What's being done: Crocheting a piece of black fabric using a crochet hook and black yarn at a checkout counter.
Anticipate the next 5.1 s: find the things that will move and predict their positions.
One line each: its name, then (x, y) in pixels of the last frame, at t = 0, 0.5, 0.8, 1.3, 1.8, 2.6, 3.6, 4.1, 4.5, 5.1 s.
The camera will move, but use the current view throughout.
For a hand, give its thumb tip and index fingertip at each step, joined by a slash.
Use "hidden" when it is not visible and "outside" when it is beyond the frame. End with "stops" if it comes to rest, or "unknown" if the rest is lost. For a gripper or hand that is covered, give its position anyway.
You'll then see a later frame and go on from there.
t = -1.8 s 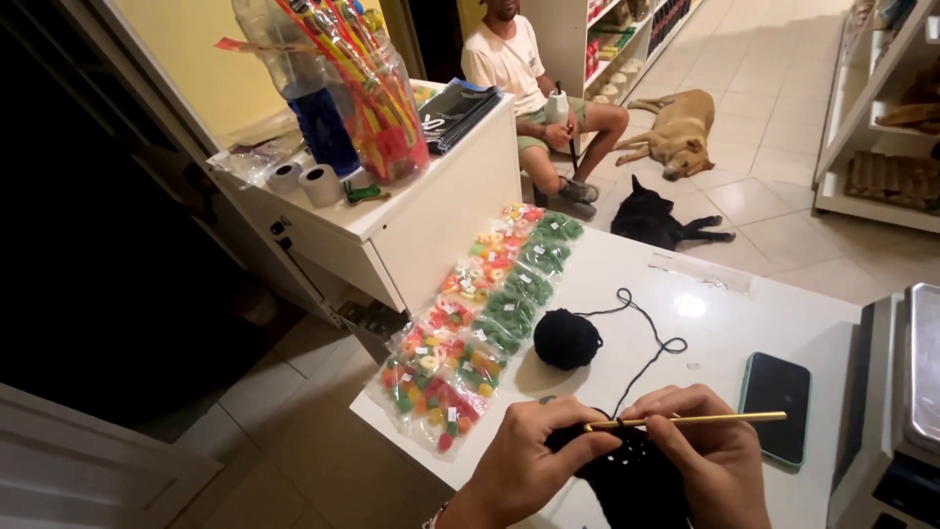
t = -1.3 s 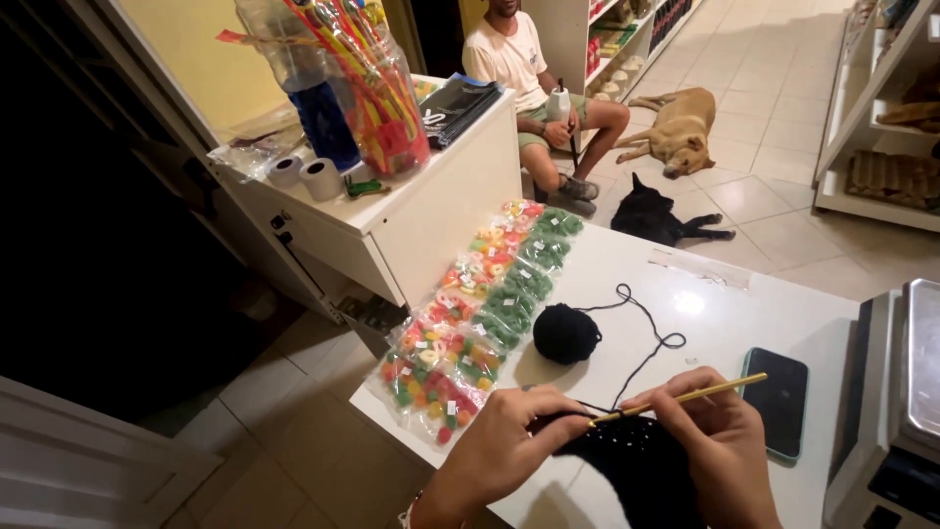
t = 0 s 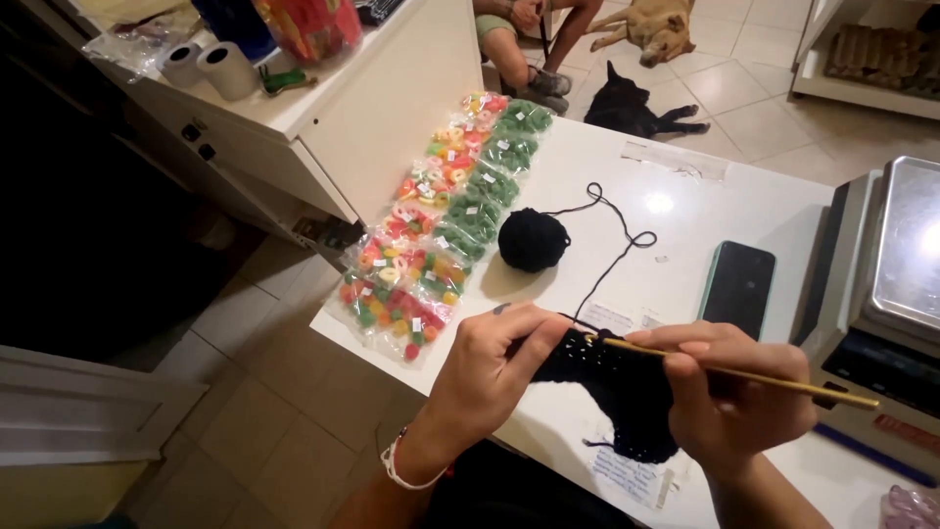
gold crochet hook: (731, 372) (643, 393) (663, 377) (728, 317) (709, 303) (680, 341) (715, 293) (730, 368) (701, 337) (700, 359)
black crocheted fabric: (624, 389) (604, 392) (610, 403) (633, 374) (645, 385) (622, 392) (648, 391) (632, 354) (629, 374) (628, 365)
left hand: (560, 327)/(579, 326) (586, 359)/(583, 332) (588, 354)/(600, 350) (596, 335)/(594, 357) (600, 336)/(615, 333) (600, 349)/(613, 319) (608, 338)/(614, 326) (610, 328)/(601, 312) (604, 326)/(615, 319) (593, 322)/(585, 296)
right hand: (674, 354)/(693, 346) (594, 363)/(613, 356) (615, 371)/(638, 359) (689, 310)/(701, 307) (698, 290)/(709, 300) (646, 353)/(666, 330) (709, 288)/(715, 299) (672, 337)/(665, 359) (661, 325)/(702, 347) (668, 344)/(649, 356)

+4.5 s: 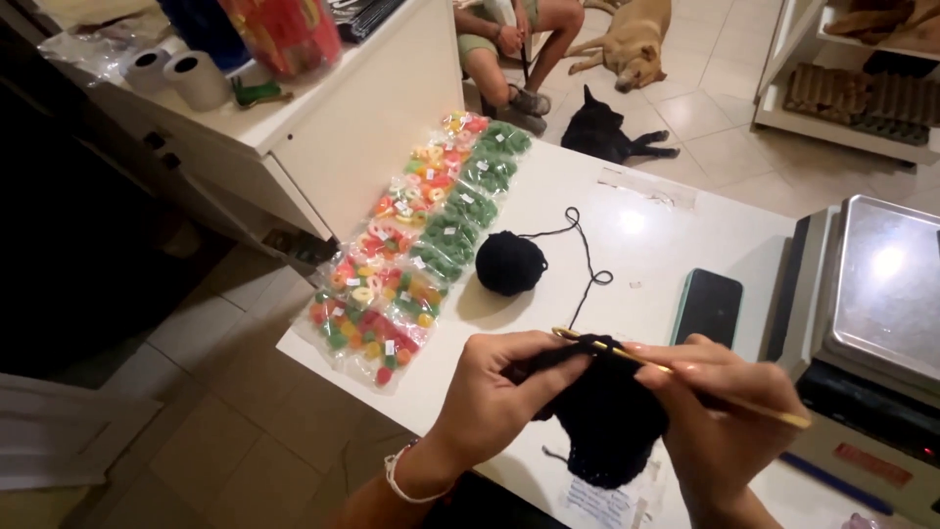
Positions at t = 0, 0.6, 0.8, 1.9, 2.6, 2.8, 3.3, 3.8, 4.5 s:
gold crochet hook: (680, 376) (679, 399) (634, 399) (706, 332) (711, 429) (639, 411) (728, 372) (637, 415) (671, 331)
black crocheted fabric: (608, 411) (608, 403) (573, 348) (642, 427) (625, 404) (604, 400) (637, 427) (589, 386) (617, 429)
left hand: (584, 362)/(594, 354) (573, 357)/(565, 330) (576, 356)/(578, 331) (583, 377)/(592, 375) (594, 361)/(593, 353) (593, 365)/(584, 370) (589, 370)/(611, 352) (576, 353)/(573, 338) (566, 405)/(560, 407)
right hand: (640, 362)/(681, 386) (648, 383)/(629, 394) (605, 394)/(619, 391) (708, 324)/(713, 337) (664, 408)/(682, 420) (610, 397)/(614, 397) (701, 364)/(737, 366) (604, 429)/(609, 408) (670, 331)/(676, 322)

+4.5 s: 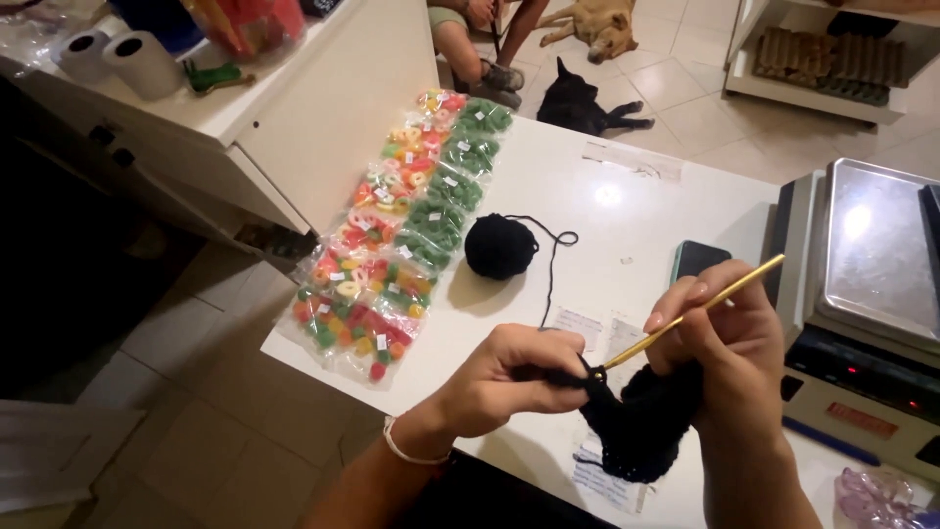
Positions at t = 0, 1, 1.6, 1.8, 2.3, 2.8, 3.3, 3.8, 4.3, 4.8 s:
gold crochet hook: (690, 314) (697, 407) (652, 362) (669, 357) (720, 389) (727, 355) (669, 423) (715, 351) (723, 318) (707, 321)
black crocheted fabric: (639, 420) (620, 383) (590, 408) (601, 405) (623, 410) (649, 433) (615, 352) (633, 433) (639, 425) (643, 416)
left hand: (583, 398)/(577, 401) (588, 335)/(578, 317) (589, 346)/(602, 327) (594, 347)/(601, 344) (599, 359)/(595, 373) (593, 371)/(608, 352) (597, 338)/(578, 330) (619, 384)/(591, 394) (593, 384)/(584, 398) (602, 371)/(615, 349)
right hand: (690, 315)/(694, 305) (650, 395)/(685, 387) (614, 357)/(637, 368) (633, 345)/(665, 355) (681, 369)/(712, 379) (707, 345)/(734, 348) (634, 409)/(641, 413) (697, 349)/(728, 345) (726, 317)/(742, 299) (705, 313)/(724, 315)

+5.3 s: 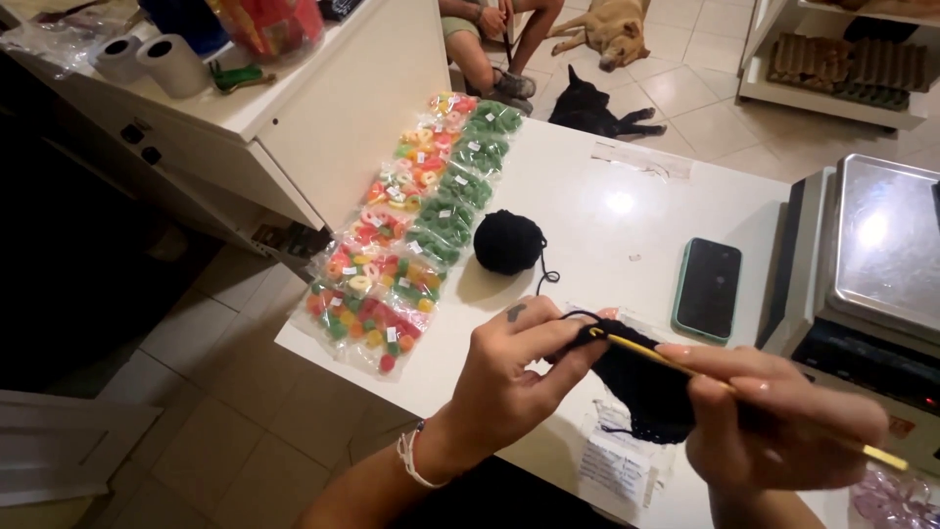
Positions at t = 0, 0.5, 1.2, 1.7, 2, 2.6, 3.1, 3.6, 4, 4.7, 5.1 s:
gold crochet hook: (739, 394) (657, 422) (729, 362) (689, 364) (660, 374) (704, 331) (700, 312) (680, 401) (670, 381) (708, 336) (691, 317)
black crocheted fabric: (646, 382) (609, 360) (635, 388) (619, 398) (616, 383) (639, 424) (650, 436) (621, 374) (609, 422) (651, 434) (644, 436)
left hand: (603, 345)/(610, 309) (584, 324)/(585, 290) (587, 336)/(580, 355) (583, 320)/(568, 315) (590, 339)/(604, 304) (597, 404)/(595, 403) (582, 407)/(568, 413) (579, 325)/(574, 307) (597, 368)/(617, 328) (582, 419)/(610, 391) (573, 409)/(596, 384)
right hand: (709, 369)/(759, 382) (620, 410)/(659, 423) (695, 342)/(724, 357) (667, 359)/(713, 360) (630, 383)/(660, 368) (702, 330)/(719, 325) (710, 301)/(710, 304) (655, 415)/(698, 396) (642, 385)/(669, 374) (703, 337)/(723, 328) (697, 309)/(702, 314)

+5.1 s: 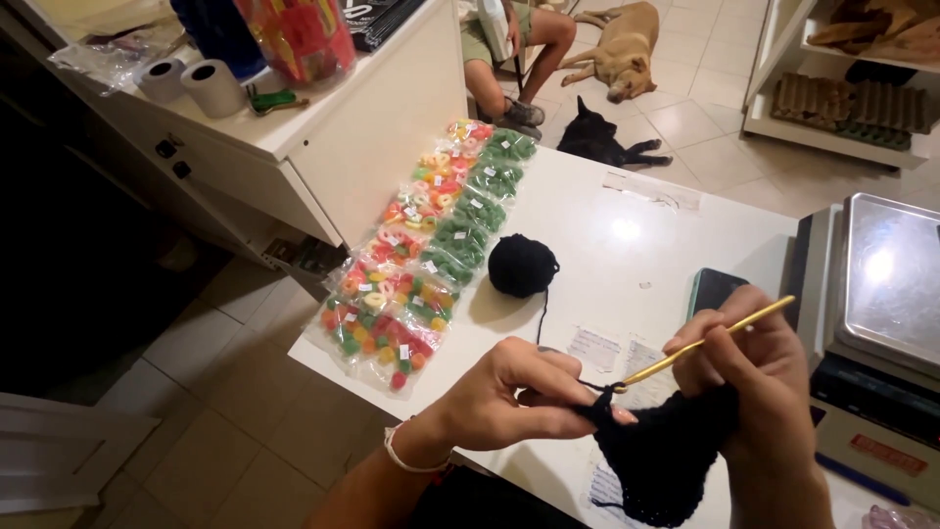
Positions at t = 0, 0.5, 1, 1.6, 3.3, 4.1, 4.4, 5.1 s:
gold crochet hook: (707, 341) (680, 343) (680, 344) (670, 342) (576, 361) (506, 346) (569, 379) (584, 344)
black crocheted fabric: (661, 456) (645, 433) (638, 431) (631, 416) (554, 374) (491, 410) (523, 418) (536, 389)
left hand: (591, 426)/(614, 403) (604, 393)/(593, 380) (604, 390)/(586, 382) (599, 379)/(579, 380) (527, 355)/(539, 366) (458, 354)/(471, 359) (514, 364)/(518, 372) (545, 330)/(556, 334)
right hand: (713, 333)/(717, 338) (671, 336)/(689, 341) (671, 344)/(692, 351) (657, 340)/(686, 354) (601, 364)/(566, 350) (472, 422)/(480, 365) (517, 427)/(553, 374) (533, 387)/(562, 342)

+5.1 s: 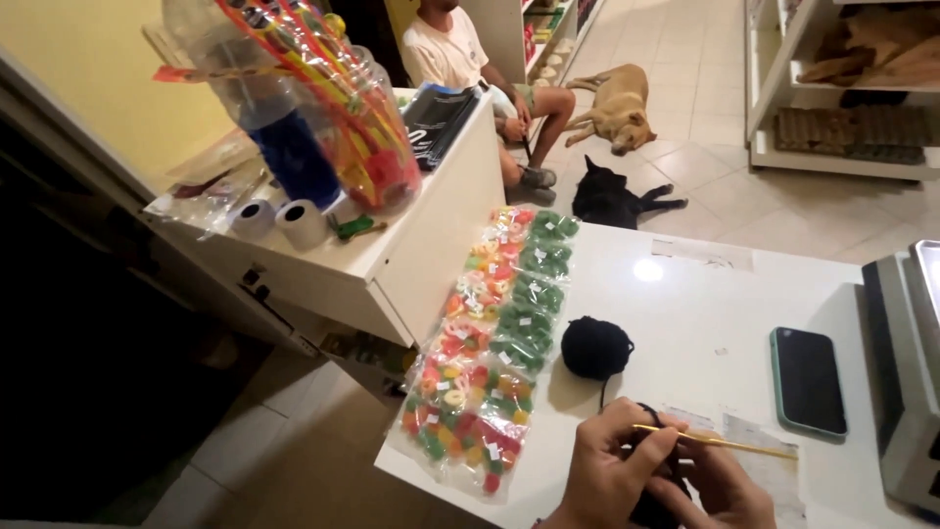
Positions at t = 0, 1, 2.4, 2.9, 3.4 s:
gold crochet hook: (714, 441) (747, 445) (595, 292) (577, 284) (538, 315)
black crocheted fabric: (661, 488) (668, 463) (616, 404) (594, 399) (583, 438)
left hand: (669, 429)/(678, 431) (681, 421)/(691, 424) (577, 324)/(592, 329) (565, 323)/(577, 325) (545, 357)/(564, 355)
right hand: (649, 482)/(667, 429) (686, 457)/(675, 432) unknown

